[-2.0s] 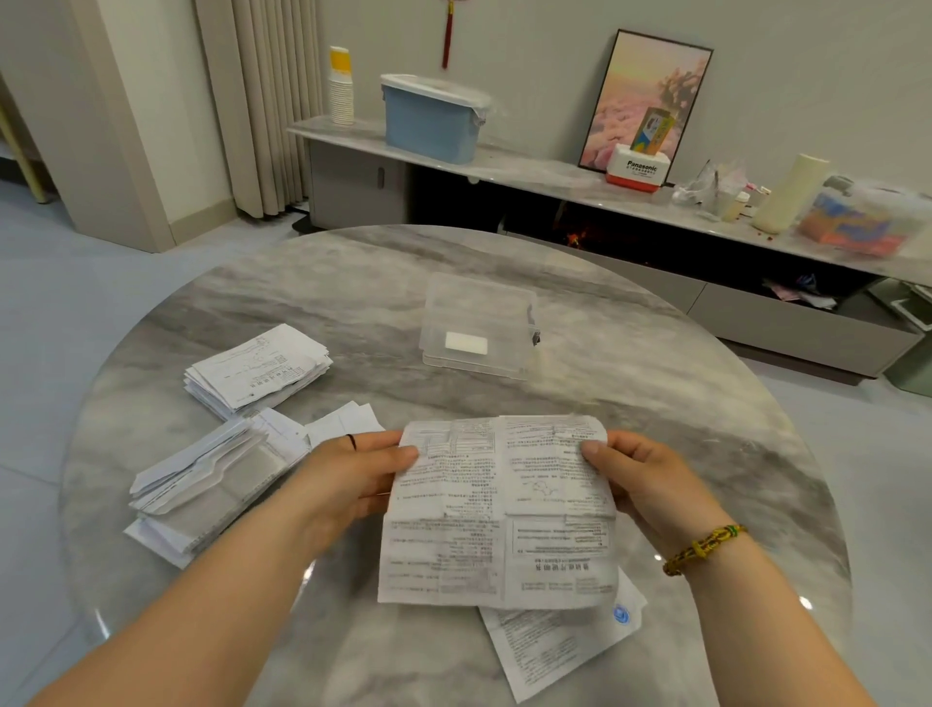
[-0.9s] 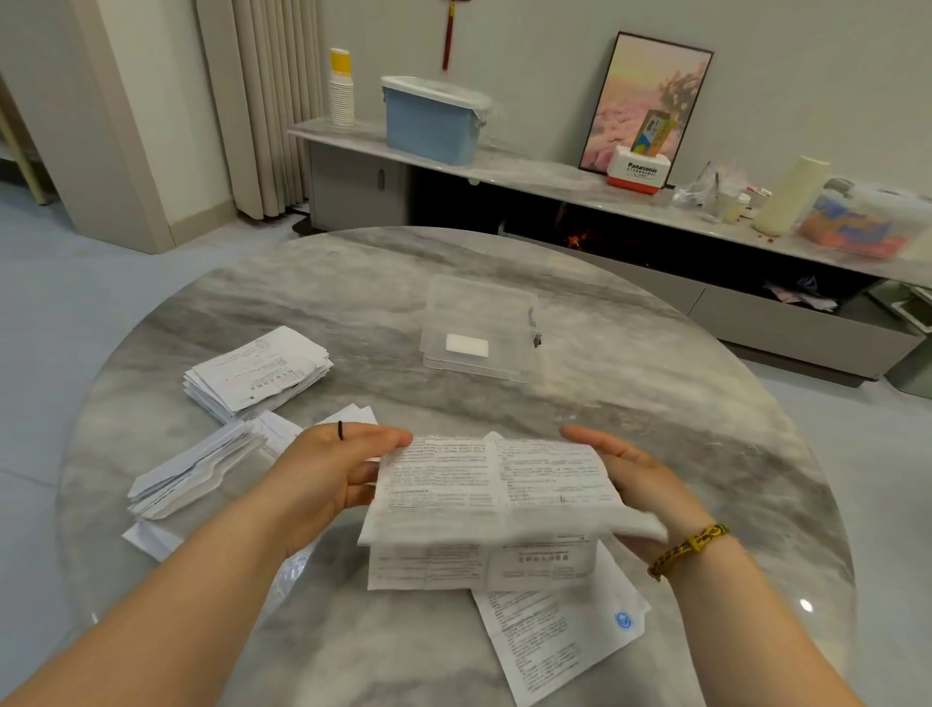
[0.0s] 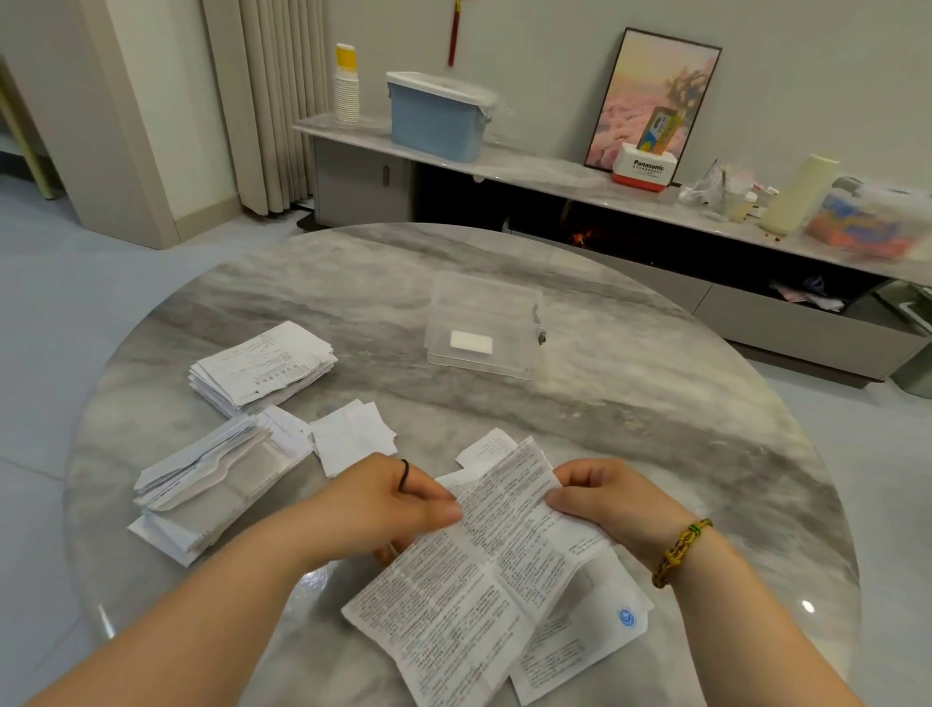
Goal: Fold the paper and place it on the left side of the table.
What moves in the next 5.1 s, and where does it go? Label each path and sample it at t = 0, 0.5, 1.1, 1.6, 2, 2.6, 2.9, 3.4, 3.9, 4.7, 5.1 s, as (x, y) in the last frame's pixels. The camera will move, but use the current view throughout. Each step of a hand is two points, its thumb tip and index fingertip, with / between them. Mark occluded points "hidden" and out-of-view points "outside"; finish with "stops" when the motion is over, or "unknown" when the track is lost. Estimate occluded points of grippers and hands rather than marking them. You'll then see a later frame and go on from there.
large printed leaflet: (478, 571) (469, 490) (484, 464) (495, 500) (466, 477) (431, 444) (360, 370) (258, 351) (265, 359) stops
stack of narrow folded leaflets: (218, 481) (218, 481) (218, 481) (218, 481) (218, 481) (229, 478) (218, 465) (221, 453) (222, 453) (186, 490) (149, 489)
left hand: (462, 507)/(462, 514) (421, 451)/(439, 462) (422, 458)/(444, 459) (421, 465)/(436, 479) (411, 454)/(408, 438) (225, 429)/(253, 411) (232, 477)/(251, 438) (240, 476)/(259, 439) (230, 473)/(258, 445) (190, 527)/(212, 473) (88, 500)/(112, 511)
right hand: (534, 497)/(530, 504) (529, 455)/(506, 467) (519, 470)/(497, 458) (528, 456)/(513, 449) (505, 476)/(492, 474) (471, 448)/(454, 445) (401, 379)/(385, 380) (306, 340)/(300, 341) (293, 319)/(305, 294) (215, 445)/(209, 450) (227, 451)/(223, 466)

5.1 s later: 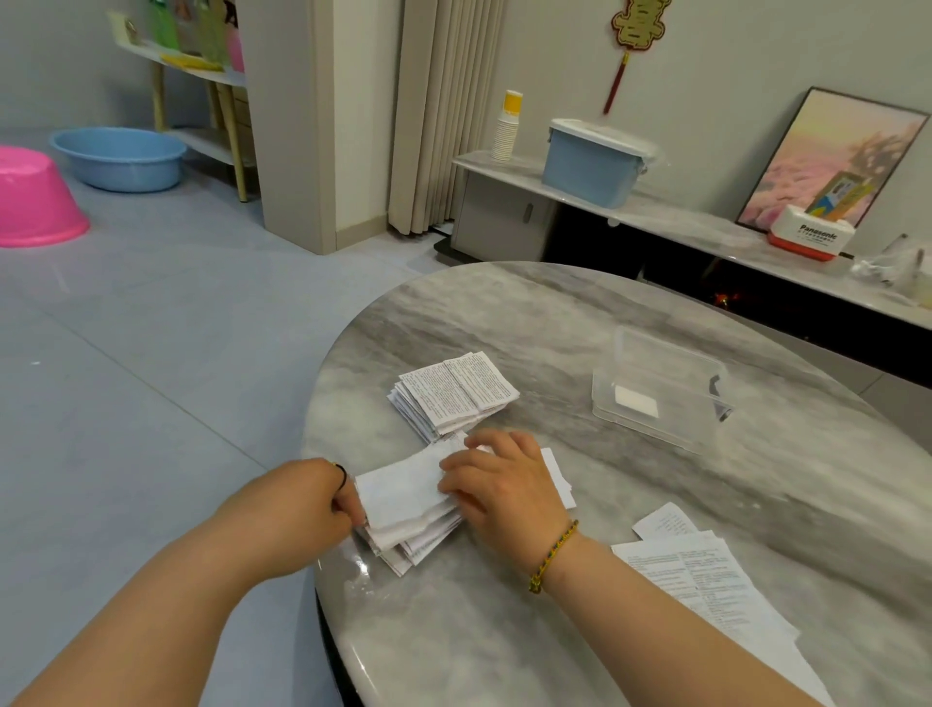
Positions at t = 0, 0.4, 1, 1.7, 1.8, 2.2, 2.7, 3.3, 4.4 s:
printed leaflet with blue logo: (714, 601) (714, 601) (714, 601) (714, 601) (714, 601) outside outside outside (849, 636)
stack of narrow folded leaflets: (415, 507) (428, 507) (444, 497) (459, 501) stops
left hand: (342, 498)/(370, 516) (421, 470)/(399, 411) (442, 489)/(411, 428) (457, 450)/(430, 417) (473, 450)/(455, 415) (611, 539)/(618, 526) (617, 551)/(620, 545) (630, 608)/(608, 512) (642, 534)/(673, 540)
right hand: (452, 479)/(439, 490) (482, 518)/(443, 488) (643, 554)/(603, 508) (721, 599)/(759, 545) (725, 614)/(776, 551) (725, 632)/(756, 589) (759, 581)/(726, 569) (707, 623)/(728, 610) (745, 568)/(733, 557)

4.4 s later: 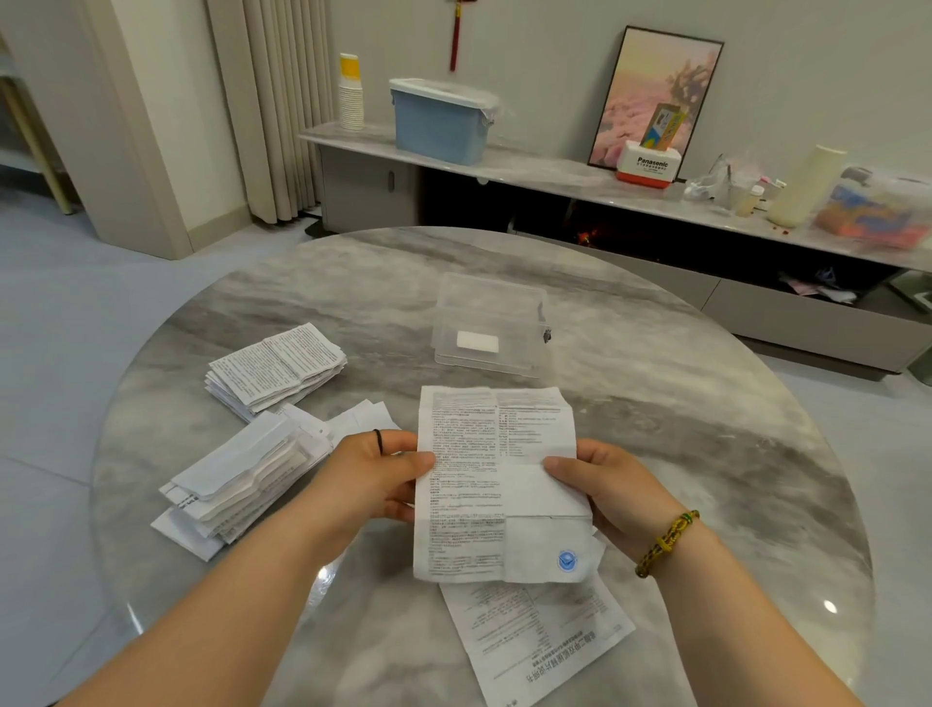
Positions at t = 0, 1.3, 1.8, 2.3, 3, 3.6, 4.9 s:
printed leaflet with blue logo: (501, 485) (486, 467) (474, 444) (330, 347) (286, 358) stops
printed leaflet with blue logo: (536, 630) (536, 630) (536, 630) (536, 630) (536, 630) (536, 630) (501, 585)
left hand: (433, 455)/(455, 453) (421, 445)/(415, 431) (272, 408)/(302, 407) (221, 463)/(230, 423) (247, 458)/(257, 415) (241, 418)/(254, 415) (470, 575)/(437, 468)
right hand: (534, 462)/(517, 455) (532, 458)/(516, 460) (519, 441)/(503, 437) (381, 344)/(368, 340) (334, 337)/(324, 334) (387, 336)/(383, 326) (523, 534)/(520, 534)

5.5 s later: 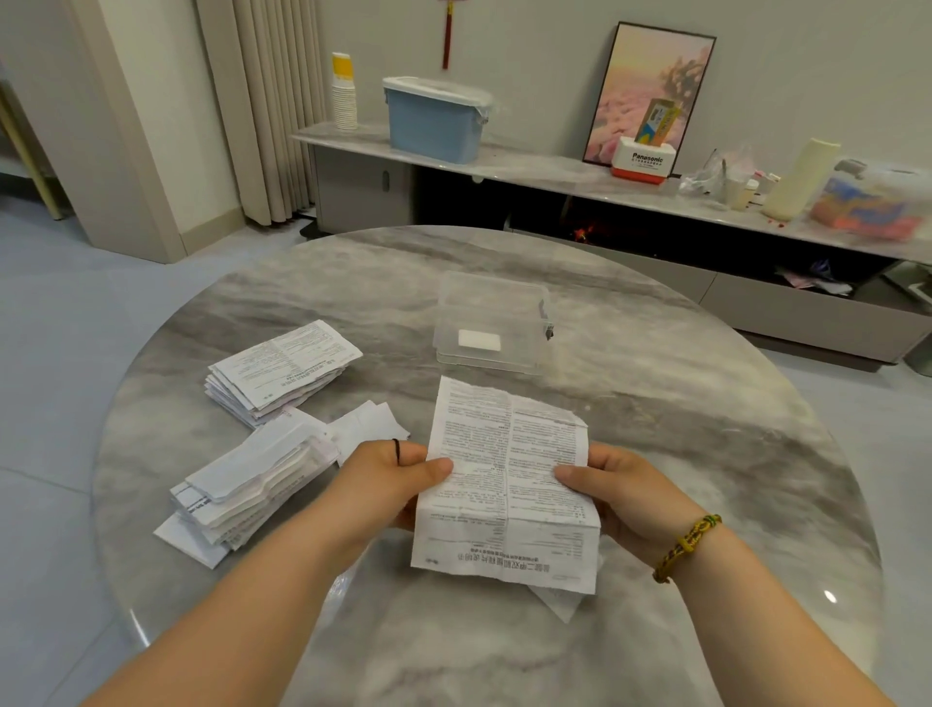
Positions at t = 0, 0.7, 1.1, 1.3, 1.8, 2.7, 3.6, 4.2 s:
printed leaflet with blue logo: (507, 485) (519, 506) (493, 484) (492, 481) (500, 473) (338, 337) (280, 367) (284, 366)
left hand: (449, 463)/(470, 471) (426, 458)/(457, 461) (439, 446)/(441, 414) (438, 444)/(434, 411) (408, 427)/(419, 418) (242, 474)/(247, 425) (245, 464)/(259, 413) (294, 424)/(305, 399)
right hand: (539, 472)/(525, 465) (551, 464)/(551, 461) (550, 433)/(519, 453) (526, 475)/(516, 484) (537, 466)/(519, 464) (369, 328)/(359, 320) (322, 332)/(329, 311) (499, 398)/(492, 388)

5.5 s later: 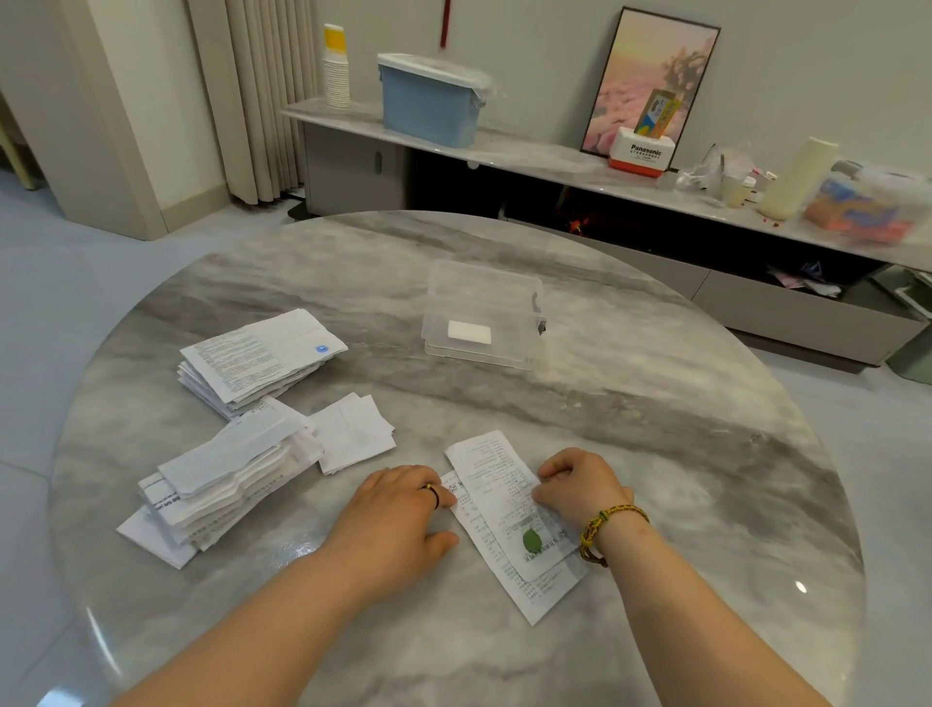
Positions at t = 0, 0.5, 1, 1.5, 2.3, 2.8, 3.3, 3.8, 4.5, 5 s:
small slip with green leaf: (508, 500) (492, 469) (482, 499) (455, 488) (361, 425) (354, 428) stops
small slip with green leaf: (517, 571) (517, 571) (517, 571) (517, 571) (517, 571) (517, 571) (500, 517) (474, 466) (438, 478) (434, 502)
left hand: (465, 509)/(471, 467) (453, 455)/(462, 443) (433, 476)/(455, 464) (385, 454)/(415, 449) (273, 434)/(280, 406) (295, 425)/(305, 391) (396, 498)/(412, 490) (420, 496)/(416, 526) (391, 479)/(412, 479) (363, 489)/(398, 474)
right hand: (533, 485)/(534, 476) (511, 464)/(522, 466) (492, 442)/(474, 457) (476, 480)/(484, 488) (368, 417)/(382, 398) (483, 457)/(495, 433) (497, 504)/(513, 509) (476, 471)/(495, 477) (436, 474)/(419, 470) (441, 489)/(440, 494)

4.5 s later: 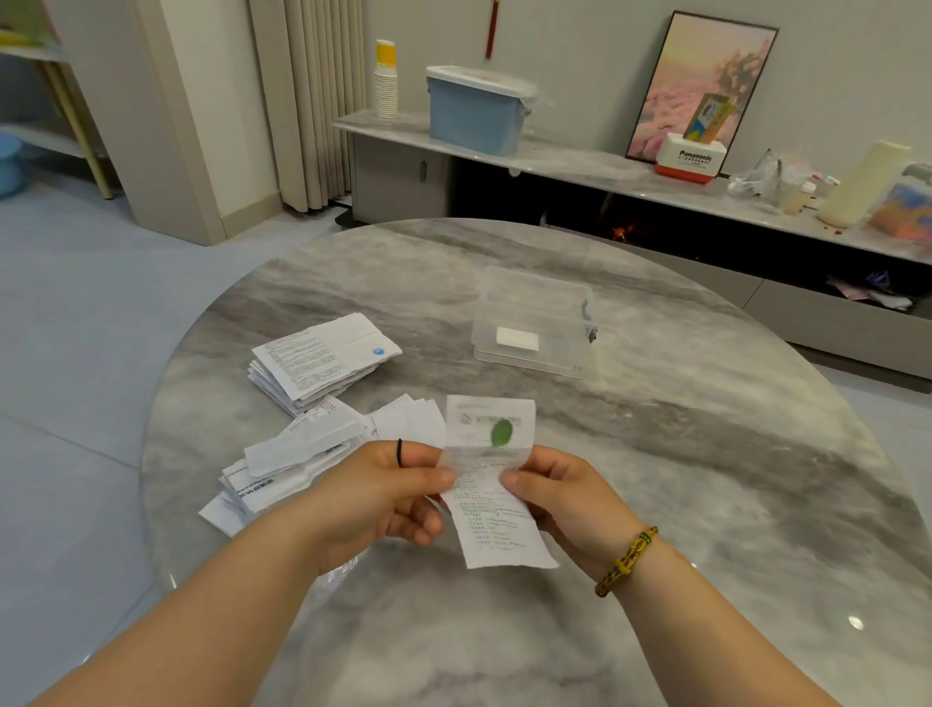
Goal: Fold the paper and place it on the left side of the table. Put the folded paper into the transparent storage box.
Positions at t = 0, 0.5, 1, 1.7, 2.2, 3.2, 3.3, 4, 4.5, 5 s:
printed leaflet with blue logo: (326, 354) (326, 354) (326, 354) (326, 354) (309, 366) (293, 367) (294, 364) (330, 315) (518, 505) (518, 539)
small slip with green leaf: (492, 481) (486, 504) (422, 424) (411, 432) stops
stack of wide folded leaflets: (320, 367) (320, 367) (320, 367) (320, 367) (305, 374) (298, 374) (299, 369) (343, 313) (519, 474) (512, 512)
left hand: (453, 479)/(475, 480) (424, 488)/(460, 475) (279, 392)/(293, 387) (250, 382)/(249, 366) (258, 385)/(249, 369) (251, 369)/(229, 364) (259, 365)/(221, 359) (306, 318)/(300, 291) (484, 468)/(488, 464) (475, 498)/(483, 491)
right hand: (493, 476)/(478, 472) (496, 492)/(498, 497) (439, 412)/(434, 412) (368, 333)/(397, 315) (320, 365)/(358, 330) (317, 366)/(324, 356) (316, 361)/(315, 349) (362, 308)/(381, 257) (558, 476)/(562, 457) (568, 446)/(576, 482)

